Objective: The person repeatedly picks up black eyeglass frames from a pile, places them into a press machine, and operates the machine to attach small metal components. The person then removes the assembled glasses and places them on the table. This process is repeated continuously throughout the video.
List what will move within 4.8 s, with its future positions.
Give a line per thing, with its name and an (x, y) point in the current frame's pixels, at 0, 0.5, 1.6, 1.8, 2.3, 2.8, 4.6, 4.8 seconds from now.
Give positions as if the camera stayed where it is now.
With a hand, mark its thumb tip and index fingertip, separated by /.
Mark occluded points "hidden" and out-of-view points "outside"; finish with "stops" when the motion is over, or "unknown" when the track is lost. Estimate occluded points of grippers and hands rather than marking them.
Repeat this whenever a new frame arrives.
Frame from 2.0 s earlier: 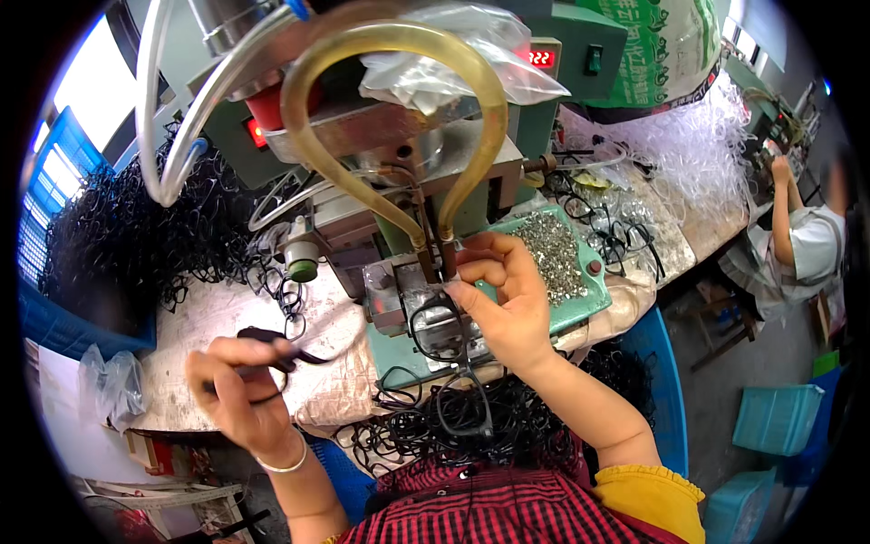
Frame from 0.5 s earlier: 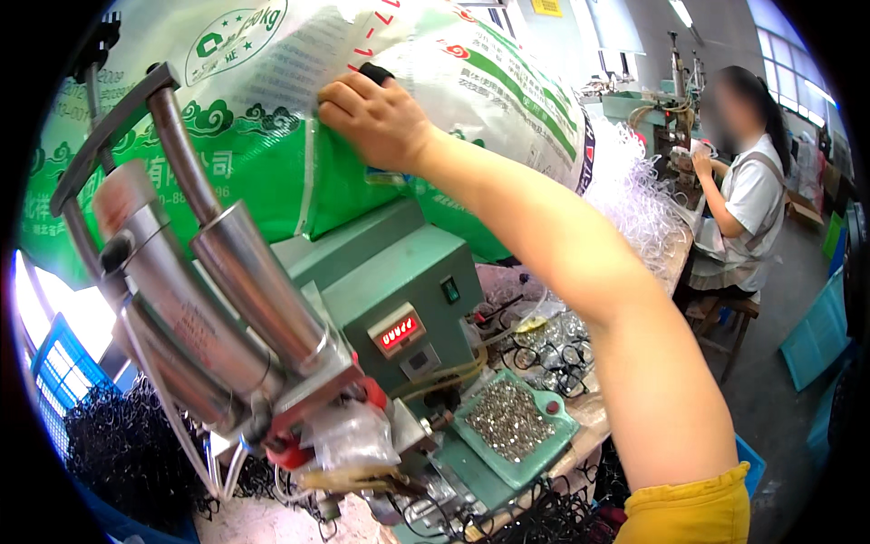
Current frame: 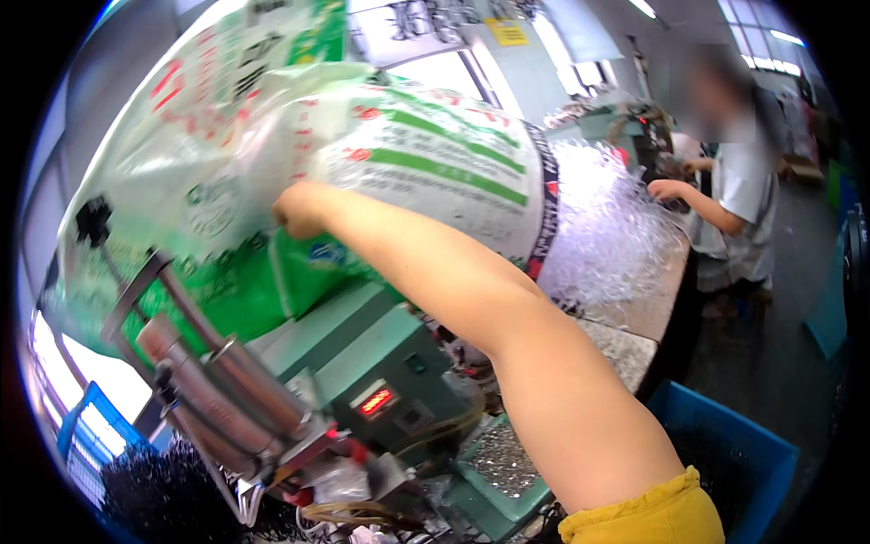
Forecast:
green and white woven sack: (326, 177) (400, 189) (388, 371) stops
left hand: outside outside (326, 532)/(327, 528) (342, 539)/(347, 535) outside outside/(333, 540) (357, 539)/(353, 542) (306, 527)/(304, 525)
right hand: (297, 226)/(291, 224) (415, 283)/(411, 278) (546, 480)/(541, 473) (537, 504)/(532, 498) (429, 522)/(429, 481) (421, 525)/(423, 483) (533, 459)/(533, 454) (529, 481)/(527, 475)

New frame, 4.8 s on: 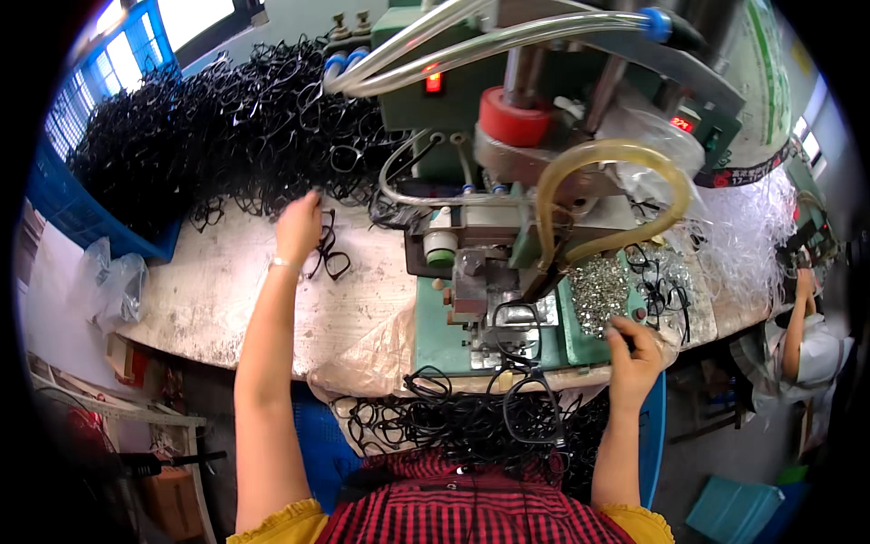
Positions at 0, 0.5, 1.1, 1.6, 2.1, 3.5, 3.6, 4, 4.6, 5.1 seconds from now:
black eyeglass frame: hidden (291, 274) (488, 382) (524, 373) (519, 372) hidden hidden hidden hidden hidden
black eyeglass frame: hidden (347, 298) (347, 298) (347, 298) (303, 285) (459, 305) (520, 367) (519, 341) (525, 370) (525, 370)
black eyeglass frame: hidden (362, 305) (362, 305) (362, 305) (362, 305) (362, 305) (362, 305) (362, 305) (363, 309) (283, 304)
left hand: (317, 206)/(315, 203) (292, 276)/(303, 278) (507, 382)/(522, 372) (511, 391)/(530, 375) (316, 288)/(309, 286) (512, 351)/(476, 346) (536, 418)/(513, 412) (550, 422)/(545, 414) (358, 327)/(368, 313) (302, 229)/(306, 231)
right hand: (612, 333)/(616, 325) (539, 288)/(563, 259) (572, 310)/(575, 275) (600, 302)/(602, 295) (614, 280)/(612, 272) (548, 327)/(564, 275) (574, 311)/(580, 281) (605, 299)/(609, 294) (631, 302)/(630, 294) (625, 316)/(626, 304)

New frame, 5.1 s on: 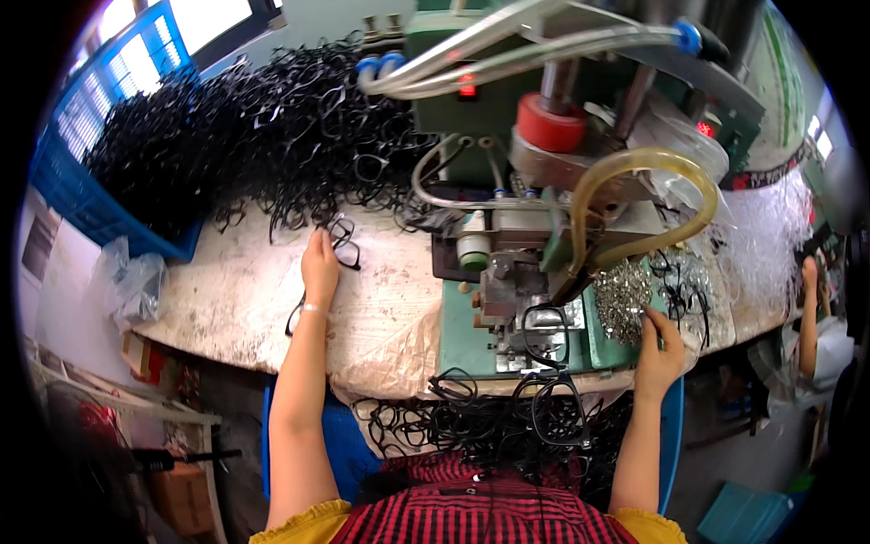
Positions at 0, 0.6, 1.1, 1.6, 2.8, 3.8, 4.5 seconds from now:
black eyeglass frame: hidden (379, 315) (361, 262) (341, 323) (371, 243) (564, 362) (551, 367)
left hand: (327, 232)/(330, 234) (379, 297)/(395, 306) (376, 231)/(416, 235) (367, 297)/(406, 285) (384, 213)/(422, 219) (561, 359)/(577, 392) (322, 203)/(319, 201)
right hand: (649, 321)/(650, 310) (573, 293)/(593, 266) (554, 295)/(581, 254) (553, 299)/(589, 255) (558, 296)/(578, 272) (631, 287)/(630, 280) (625, 292)/(629, 285)

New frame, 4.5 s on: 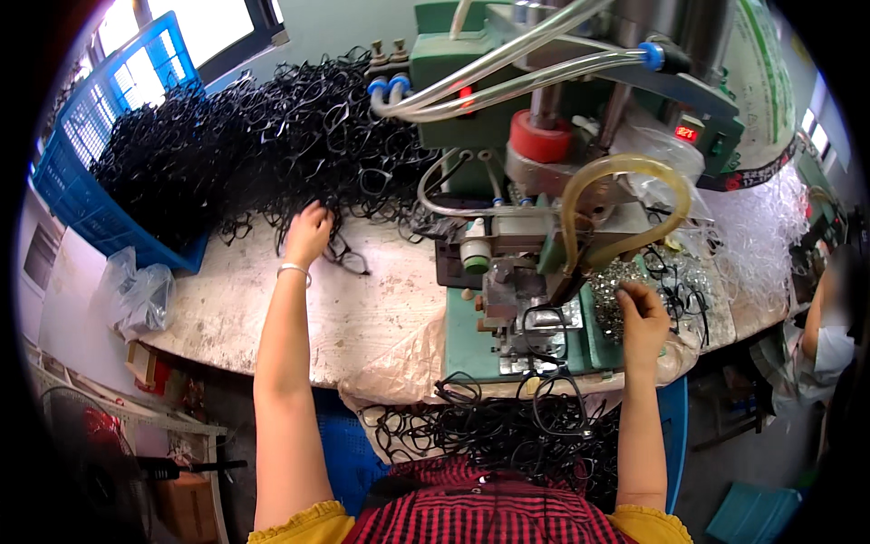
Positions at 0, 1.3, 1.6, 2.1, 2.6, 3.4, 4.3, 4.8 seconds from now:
black eyeglass frame: (318, 314) (318, 314) (318, 314) hidden hidden (374, 301) (533, 371) (547, 378)
black eyeglass frame: hidden (528, 412) (533, 409) hidden hidden (534, 376) hidden hidden
left hand: (328, 216)/(325, 214) (543, 375)/(548, 393) (545, 360)/(553, 375) (570, 349)/(580, 337) (384, 214)/(379, 200) (373, 287)/(378, 285) (538, 389)/(558, 379) (511, 391)/(537, 379)
right hand: (622, 295)/(625, 288) (614, 321)/(625, 302) (623, 309)/(628, 306) (595, 303)/(602, 295) (609, 286)/(610, 277) (562, 302)/(584, 273) (629, 320)/(635, 318) (629, 310)/(630, 305)

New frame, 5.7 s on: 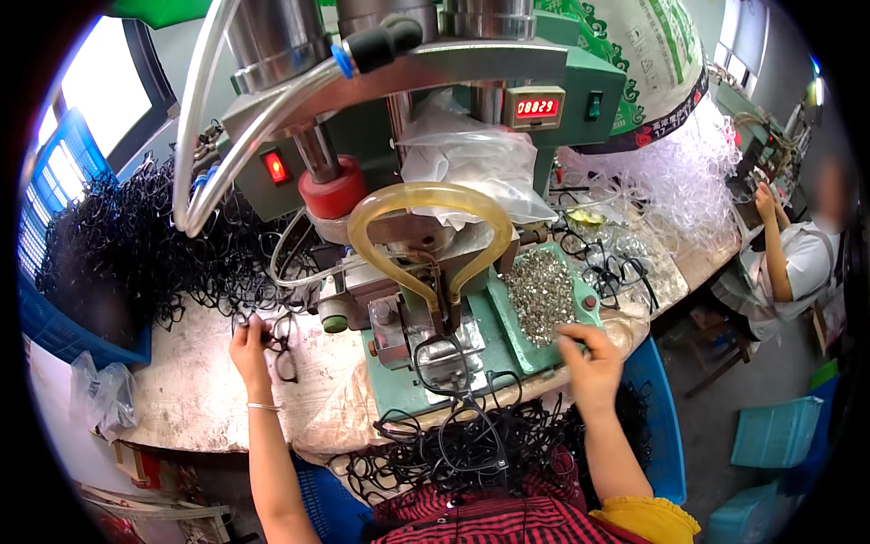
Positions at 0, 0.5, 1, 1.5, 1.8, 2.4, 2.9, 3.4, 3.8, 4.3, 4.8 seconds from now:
black eyeglass frame: (258, 333) (328, 392) (425, 488) (476, 397) (462, 403) (462, 403) (462, 403) (462, 403) hidden hidden hidden
black eyeglass frame: hidden hidden hidden hidden hidden hidden (267, 305) (273, 330) (277, 361) (450, 412) (457, 404)
left hand: (253, 318)/(263, 328) (302, 360)/(316, 366) (409, 415)/(427, 423) (479, 375)/(493, 389) (388, 412)/(396, 409) (243, 284)/(241, 294) (254, 292)/(265, 297) (295, 337)/(300, 309) (290, 368)/(304, 341) (457, 420)/(466, 405) (457, 410)/(474, 397)
right hand: (563, 342)/(562, 333) (464, 320)/(483, 276) (509, 340)/(505, 309) (554, 309)/(557, 303) (571, 309)/(573, 302) (517, 290)/(518, 281) (503, 322)/(506, 302) (446, 326)/(468, 271) (450, 326)/(470, 277) (563, 342)/(573, 322) (528, 312)/(532, 304)

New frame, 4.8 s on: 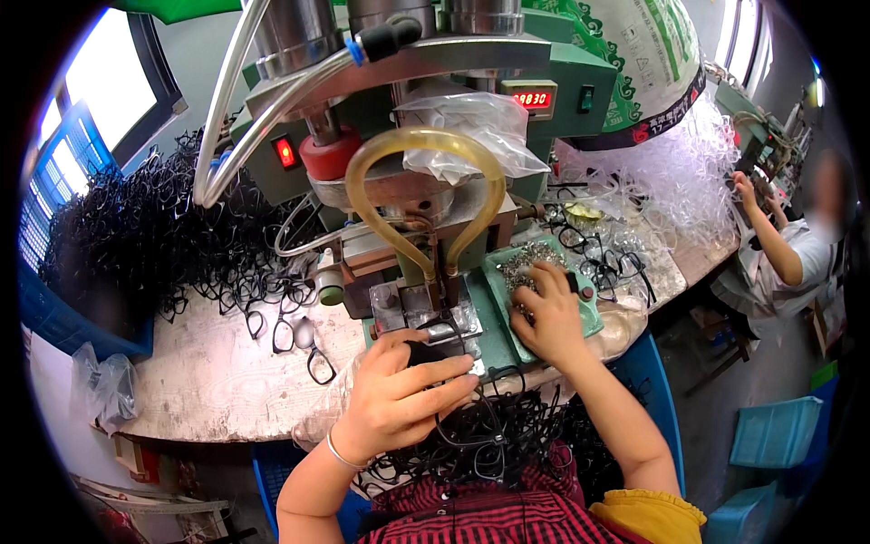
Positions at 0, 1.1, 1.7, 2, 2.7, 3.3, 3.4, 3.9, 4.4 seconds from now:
black eyeglass frame: hidden (239, 321) (266, 352) (290, 360) (460, 395) (448, 384) stops
black eyeglass frame: hidden hidden hidden hidden hidden hidden hidden (267, 338) (253, 393)
left hand: (456, 395)/(472, 381) (236, 308)/(239, 302) (249, 342)/(263, 325) (290, 339)/(322, 334) (478, 358)/(493, 374) (352, 293)/(343, 290) (333, 290)/(327, 286) (289, 335)/(285, 341) (231, 360)/(275, 361)
right hand: (524, 302)/(528, 295) (587, 336)/(591, 330) (456, 310)/(473, 270) (462, 344)/(467, 283) (563, 277)/(562, 274) (537, 281)/(535, 272) (545, 286)/(542, 279) (532, 313)/(530, 306) (453, 308)/(470, 259)

